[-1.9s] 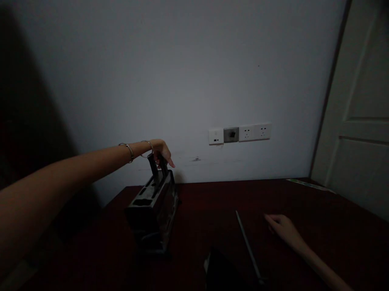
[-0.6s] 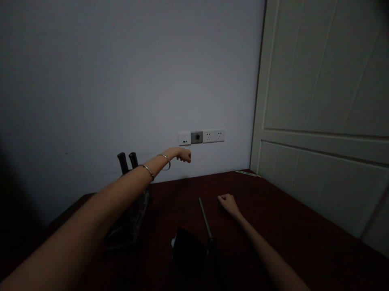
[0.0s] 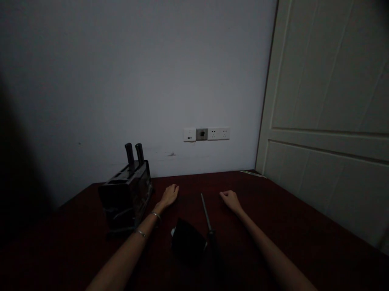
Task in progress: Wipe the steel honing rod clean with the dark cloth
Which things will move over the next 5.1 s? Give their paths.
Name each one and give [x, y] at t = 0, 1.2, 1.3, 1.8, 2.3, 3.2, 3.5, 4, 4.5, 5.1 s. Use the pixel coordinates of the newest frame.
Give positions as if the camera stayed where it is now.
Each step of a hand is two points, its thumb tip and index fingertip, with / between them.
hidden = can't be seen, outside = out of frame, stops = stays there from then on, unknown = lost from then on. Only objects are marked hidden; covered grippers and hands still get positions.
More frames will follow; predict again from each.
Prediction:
steel honing rod with black handle: [210, 226] [210, 226] [210, 226] [211, 226] [210, 225] [211, 213] [210, 203] stops
left hand: [178, 187]/[178, 187] [178, 197]/[177, 195] [178, 197]/[177, 195] [178, 197]/[176, 194] [177, 197]/[176, 194] [177, 197]/[176, 195] [177, 197]/[176, 195] [178, 198]/[176, 195] [176, 199]/[176, 195] [190, 269]/[206, 244]
right hand: [218, 194]/[219, 192] [213, 224]/[219, 238] [212, 225]/[219, 240] [206, 227]/[218, 239] [208, 229]/[216, 231] [213, 219]/[219, 228] [207, 203]/[211, 214] [210, 199]/[212, 209] [210, 201]/[213, 211] [211, 202]/[214, 212]

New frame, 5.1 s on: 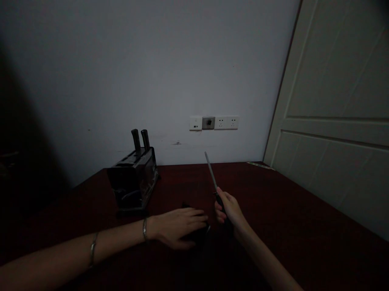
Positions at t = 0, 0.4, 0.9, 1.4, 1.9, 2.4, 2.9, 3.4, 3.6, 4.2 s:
steel honing rod with black handle: [216, 188] [215, 190] [214, 192] [210, 196] [208, 193] [208, 195] [208, 197] [206, 197] [207, 196] [210, 198]
dark cloth with white underside: [196, 227] [196, 225] [188, 173] [199, 163] [198, 169] [197, 172] [196, 173] [197, 177] [203, 184] [208, 194]
left hand: [194, 247]/[210, 227] [192, 241]/[205, 220] [188, 176]/[191, 176] [201, 165]/[204, 163] [203, 163]/[199, 170] [202, 165]/[199, 171] [200, 168]/[199, 172] [202, 171]/[200, 179] [209, 178]/[206, 187] [217, 187]/[212, 197]
right hand: [217, 187]/[219, 198] [216, 189]/[218, 199] [214, 190]/[216, 201] [209, 192]/[212, 202] [208, 191]/[212, 202] [208, 192]/[211, 203] stops

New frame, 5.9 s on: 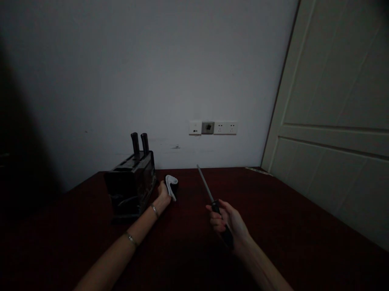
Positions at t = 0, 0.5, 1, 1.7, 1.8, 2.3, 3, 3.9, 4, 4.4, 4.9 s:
dark cloth with white underside: hidden hidden [171, 187] [178, 170] [181, 163] [189, 157] [202, 170] [193, 181] [193, 181] [193, 186] [201, 198]
right hand: [215, 200]/[209, 207] [213, 199]/[206, 210] [213, 201]/[213, 213] [213, 205]/[211, 215] [213, 205]/[211, 215] [213, 203]/[212, 214] [215, 204]/[214, 213] [212, 205]/[211, 216] stops

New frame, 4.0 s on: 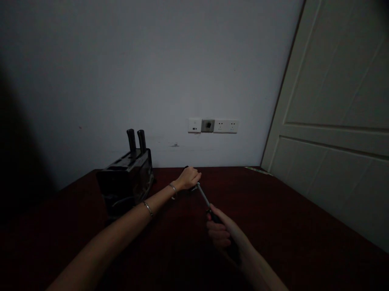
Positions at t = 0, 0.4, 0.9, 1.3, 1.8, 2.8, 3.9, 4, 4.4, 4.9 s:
steel honing rod with black handle: [208, 205] [207, 206] [208, 206] [206, 206] [205, 205] [208, 190] [207, 191] [207, 192] [209, 185] [207, 185]
dark cloth with white underside: [192, 181] [192, 186] [200, 199] [201, 205] [200, 205] [177, 209] [189, 194] [193, 197] [207, 198] [209, 199]
left hand: [201, 175]/[196, 182] [200, 179]/[195, 186] [212, 192]/[202, 201] [216, 201]/[207, 210] [218, 197]/[206, 207] [189, 184]/[183, 194] [186, 191]/[190, 189] [191, 193]/[196, 191] [206, 206]/[210, 199] [208, 208]/[214, 204]
right hand: [212, 207]/[212, 219] [211, 207]/[211, 220] [208, 206]/[209, 219] [208, 205]/[208, 219] [205, 206]/[205, 220] [209, 193]/[205, 202] [203, 210]/[207, 217] [203, 211]/[206, 217] [205, 211]/[208, 216] [207, 212]/[204, 206]

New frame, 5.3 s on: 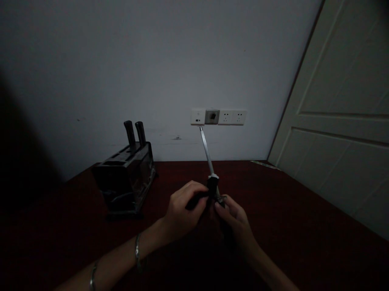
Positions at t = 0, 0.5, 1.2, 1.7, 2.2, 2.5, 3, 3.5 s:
steel honing rod with black handle: [213, 175] [207, 177] [205, 178] [207, 178] [205, 178] [205, 179] [206, 178] [208, 181]
dark cloth with white underside: [207, 191] [214, 193] [214, 191] [215, 191] [211, 190] [210, 192] [208, 193] [202, 204]
left hand: [204, 198]/[209, 195] [209, 206]/[220, 204] [207, 198]/[213, 197] [215, 205]/[217, 198] [206, 197]/[209, 199] [205, 198]/[206, 200] [206, 197]/[201, 197] [204, 203]/[203, 202]
right hand: [214, 205]/[215, 209] [213, 207]/[207, 200] [211, 209]/[209, 203] [216, 208]/[213, 196] [213, 209]/[208, 197] [211, 210]/[206, 200] [211, 211]/[206, 204] [213, 212]/[208, 212]

